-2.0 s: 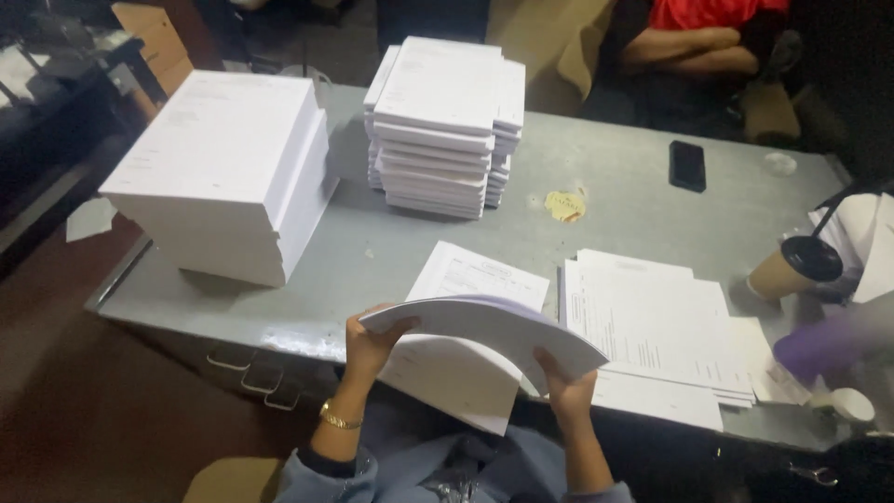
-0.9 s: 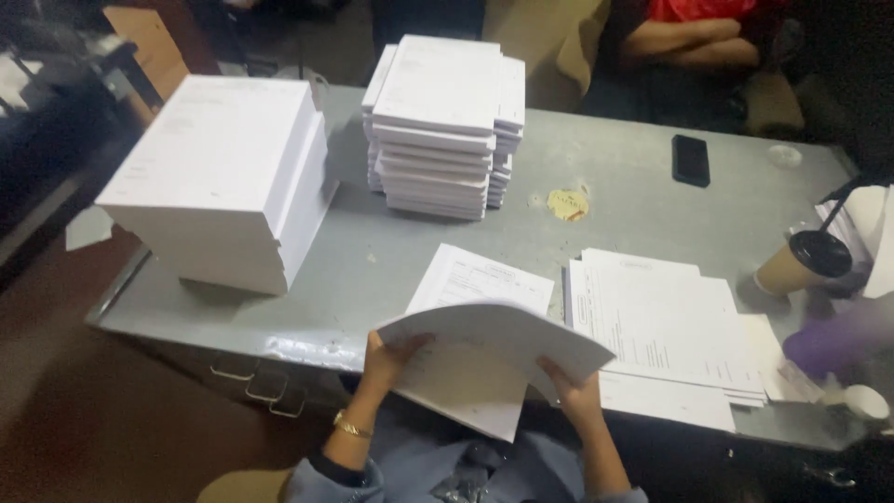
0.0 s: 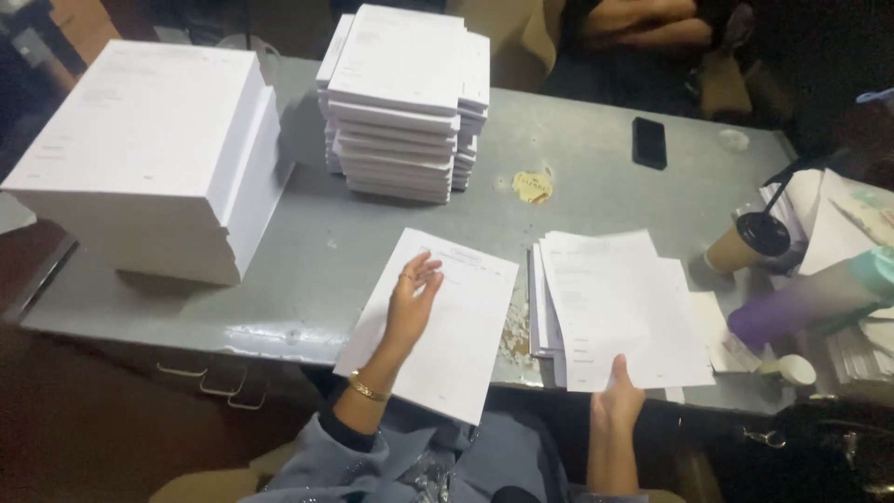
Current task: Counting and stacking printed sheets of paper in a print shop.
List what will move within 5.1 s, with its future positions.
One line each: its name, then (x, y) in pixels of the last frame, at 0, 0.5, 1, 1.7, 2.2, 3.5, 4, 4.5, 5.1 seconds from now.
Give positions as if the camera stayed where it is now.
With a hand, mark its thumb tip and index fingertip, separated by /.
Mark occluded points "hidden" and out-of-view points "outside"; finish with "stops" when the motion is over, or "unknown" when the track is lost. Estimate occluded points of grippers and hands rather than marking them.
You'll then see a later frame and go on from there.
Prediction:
stack of printed forms: (433, 324) (433, 324) (433, 324) (432, 314) (419, 311) (420, 293) stops
left hand: (437, 276)/(427, 254) (443, 283)/(444, 273) (436, 292)/(445, 286) (436, 300)/(444, 298) (439, 301)/(448, 293) (435, 299)/(447, 288) (439, 303)/(446, 284) stops
right hand: (620, 355)/(610, 362) (615, 358)/(612, 354) (566, 417)/(566, 408) (503, 333)/(481, 336) (446, 326)/(459, 294) (441, 333)/(466, 302) (446, 339)/(474, 305) stops

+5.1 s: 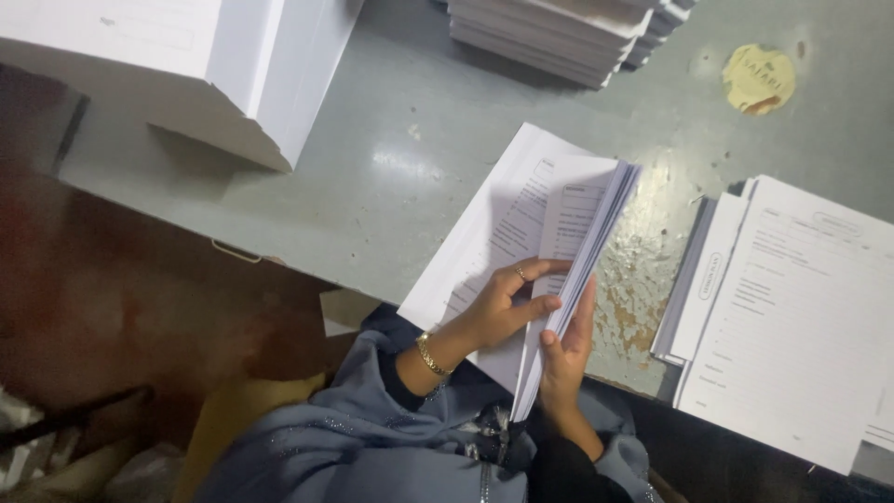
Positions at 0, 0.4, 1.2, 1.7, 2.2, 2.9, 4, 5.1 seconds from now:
stack of printed forms: (531, 272) (532, 281) (527, 290) (528, 294) (524, 294) (526, 299) (529, 269) (538, 269)

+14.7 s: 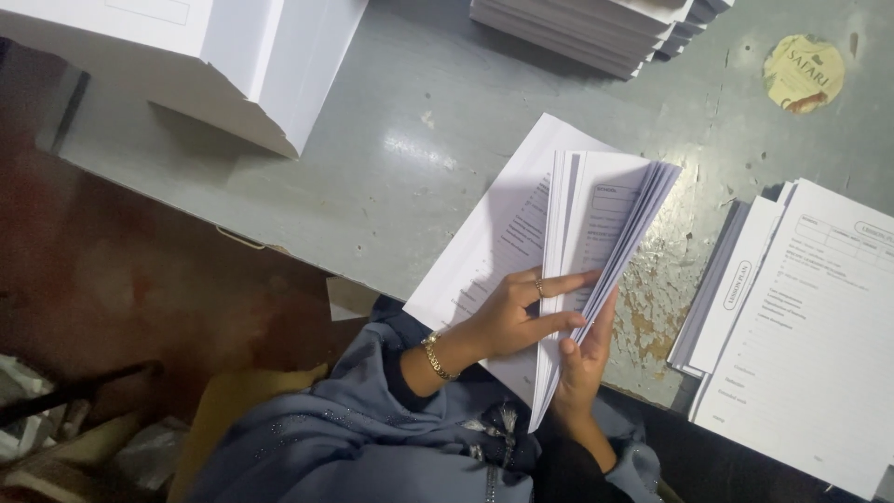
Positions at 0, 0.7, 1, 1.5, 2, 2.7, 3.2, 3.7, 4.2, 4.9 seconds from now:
bundle of printed sheets: hidden hidden hidden hidden hidden hidden hidden (546, 282) (526, 299) (398, 426)
stack of printed forms: (566, 272) (567, 271) (568, 271) (569, 270) (568, 271) (571, 270) (571, 270) (605, 251) (588, 306) (543, 289)
left hand: (582, 321)/(596, 270) (581, 322)/(595, 269) (580, 320)/(596, 267) (568, 302)/(587, 255) (580, 320)/(595, 269) (567, 300)/(594, 269) (582, 316)/(596, 267) (574, 313)/(587, 257) (532, 301)/(516, 224) outside/(260, 474)
right hand: (565, 336)/(616, 286) (569, 338)/(616, 284) (569, 337)/(616, 287) (568, 338)/(616, 286) (566, 338)/(615, 288) (563, 337)/(615, 286) (567, 334)/(621, 285) (578, 334)/(624, 285) (517, 476)/(590, 411) outside

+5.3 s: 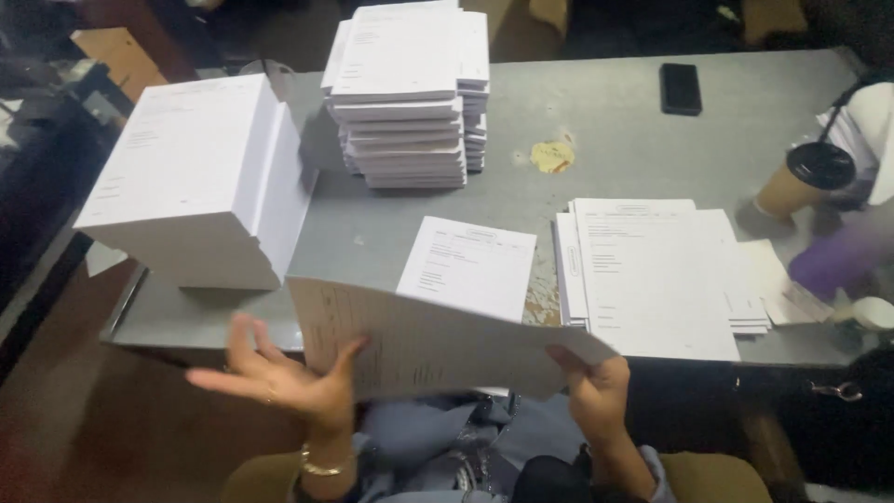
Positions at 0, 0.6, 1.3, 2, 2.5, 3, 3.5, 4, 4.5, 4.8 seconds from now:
bundle of printed sheets: (447, 342) (465, 302) (465, 316) (479, 296) (648, 245) (676, 263) (654, 264) stops
stack of printed forms: (465, 279) (465, 279) (465, 279) (465, 279) (465, 279) (465, 279) (465, 279) (465, 279) (450, 299) (454, 297)
left hand: (370, 343)/(207, 371) (420, 310)/(391, 288) (418, 308)/(390, 302) (427, 337)/(426, 320) (480, 290)/(479, 264) (482, 298)/(470, 269) (482, 296)/(470, 270) (479, 297)/(469, 272) (340, 333)/(354, 337) (433, 375)/(432, 374)
right hand: (556, 350)/(555, 337) (539, 315)/(545, 310) (522, 319)/(532, 317) (527, 354)/(537, 324) (661, 312)/(682, 299) (685, 318)/(701, 307) (712, 319)/(753, 318) (510, 373)/(512, 401) (557, 379)/(524, 381) (515, 387)/(528, 360)

